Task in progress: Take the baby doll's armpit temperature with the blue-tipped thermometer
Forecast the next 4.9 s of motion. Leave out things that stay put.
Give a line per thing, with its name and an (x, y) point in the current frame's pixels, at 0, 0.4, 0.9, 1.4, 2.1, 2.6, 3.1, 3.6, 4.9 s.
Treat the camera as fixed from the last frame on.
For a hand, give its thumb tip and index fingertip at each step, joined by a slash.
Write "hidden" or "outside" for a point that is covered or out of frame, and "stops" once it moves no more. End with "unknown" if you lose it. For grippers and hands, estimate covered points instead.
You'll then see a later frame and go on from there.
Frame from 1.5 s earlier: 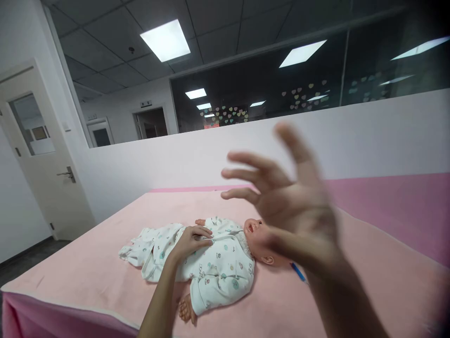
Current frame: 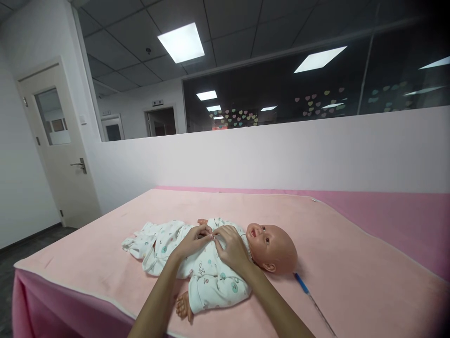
left hand: (214, 236)/(213, 238) (214, 236)/(216, 237) (214, 237)/(216, 236) (198, 243)/(200, 246) (197, 243)/(196, 242) (199, 243)/(191, 240) (198, 248)/(201, 245) (198, 248)/(197, 244) (194, 215)/(195, 213)
right hand: (217, 239)/(213, 238) (217, 236)/(213, 237) (219, 236)/(213, 231) (220, 234)/(216, 231) (220, 234)/(215, 234) (221, 234)/(215, 235) (220, 235)/(216, 231) (220, 234)/(216, 229) (228, 241)/(221, 239)

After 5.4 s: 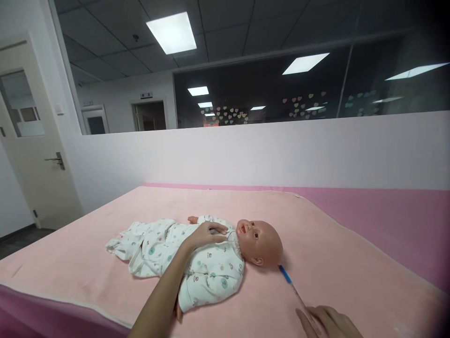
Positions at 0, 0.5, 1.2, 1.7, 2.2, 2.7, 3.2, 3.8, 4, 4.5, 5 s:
left hand: (227, 240)/(230, 230) (214, 218)/(214, 218) (217, 222)/(216, 228) (204, 221)/(202, 212) (212, 228)/(213, 215) (207, 226)/(205, 220) (207, 226)/(204, 229) stops

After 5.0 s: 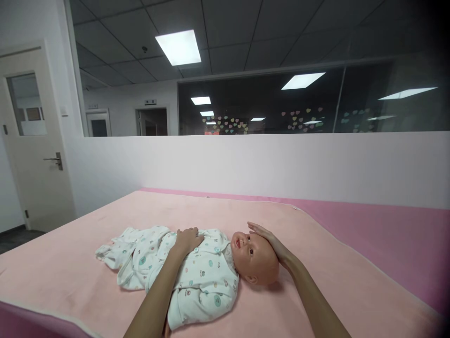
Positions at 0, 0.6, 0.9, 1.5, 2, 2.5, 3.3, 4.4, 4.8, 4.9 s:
right hand: (255, 228)/(248, 225) (255, 230)/(250, 239) (255, 229)/(247, 233) (255, 230)/(250, 238) (255, 229)/(249, 224) (255, 229)/(248, 227) (254, 229)/(246, 229) (254, 229)/(248, 223) (255, 230)/(253, 241) (255, 229)/(251, 239)

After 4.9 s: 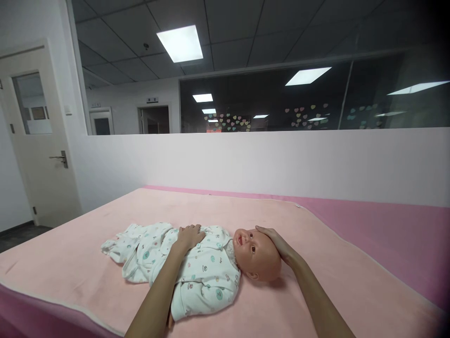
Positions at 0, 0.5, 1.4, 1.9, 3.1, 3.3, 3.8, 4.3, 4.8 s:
blue-tipped thermometer: hidden hidden hidden hidden (207, 218) (205, 218) (204, 219) (210, 221) (234, 261)
left hand: (203, 232)/(201, 230) (203, 231)/(202, 225) (217, 233)/(219, 234) (214, 227)/(216, 224) (190, 219)/(192, 216) (188, 217)/(191, 217) (186, 220)/(189, 217) (192, 223)/(194, 217) (225, 248)/(226, 243)
right hand: (257, 226)/(253, 236) (257, 226)/(254, 237) (264, 223)/(260, 223) (221, 234)/(219, 236) (228, 214)/(221, 218) (229, 212)/(221, 213) (230, 213)/(221, 214) (225, 214)/(219, 215) unknown

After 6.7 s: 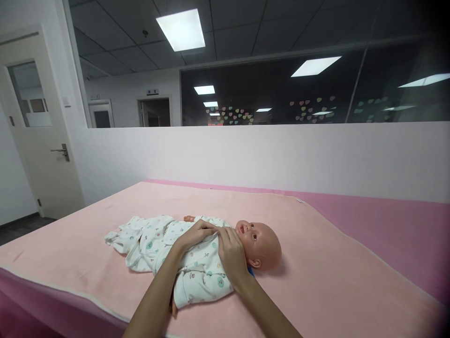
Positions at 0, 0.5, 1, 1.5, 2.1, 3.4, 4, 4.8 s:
left hand: (217, 231)/(224, 235) (218, 234)/(223, 238) (221, 237)/(226, 237) (220, 236)/(225, 235) (218, 237)/(225, 225) (202, 246)/(207, 238) stops
right hand: (223, 236)/(215, 233) (222, 235)/(215, 229) (224, 236)/(215, 231) (223, 235)/(215, 230) (225, 234)/(218, 227) (212, 238)/(210, 242) (212, 236)/(211, 239) (213, 238)/(212, 242)

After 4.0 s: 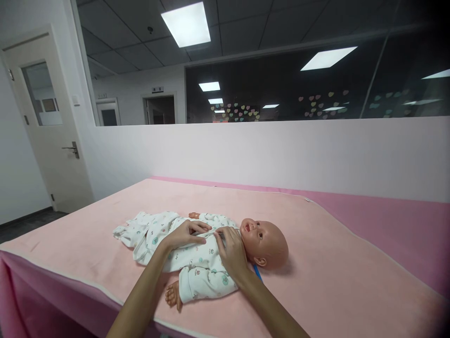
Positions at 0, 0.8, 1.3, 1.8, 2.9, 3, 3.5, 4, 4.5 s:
left hand: (207, 243)/(212, 236) (207, 243)/(212, 237) (206, 243)/(212, 237) (206, 240)/(210, 238) (206, 239)/(210, 237) (206, 238)/(209, 237) (204, 235)/(206, 236) (204, 230)/(209, 234) (186, 246)/(190, 237)
right hand: (217, 234)/(216, 236) (218, 235)/(217, 240) (218, 237)/(218, 242) (219, 237)/(218, 241) (212, 239)/(207, 239) (212, 239)/(207, 238) (213, 239)/(210, 241) (215, 237)/(213, 241) (193, 236)/(192, 237)

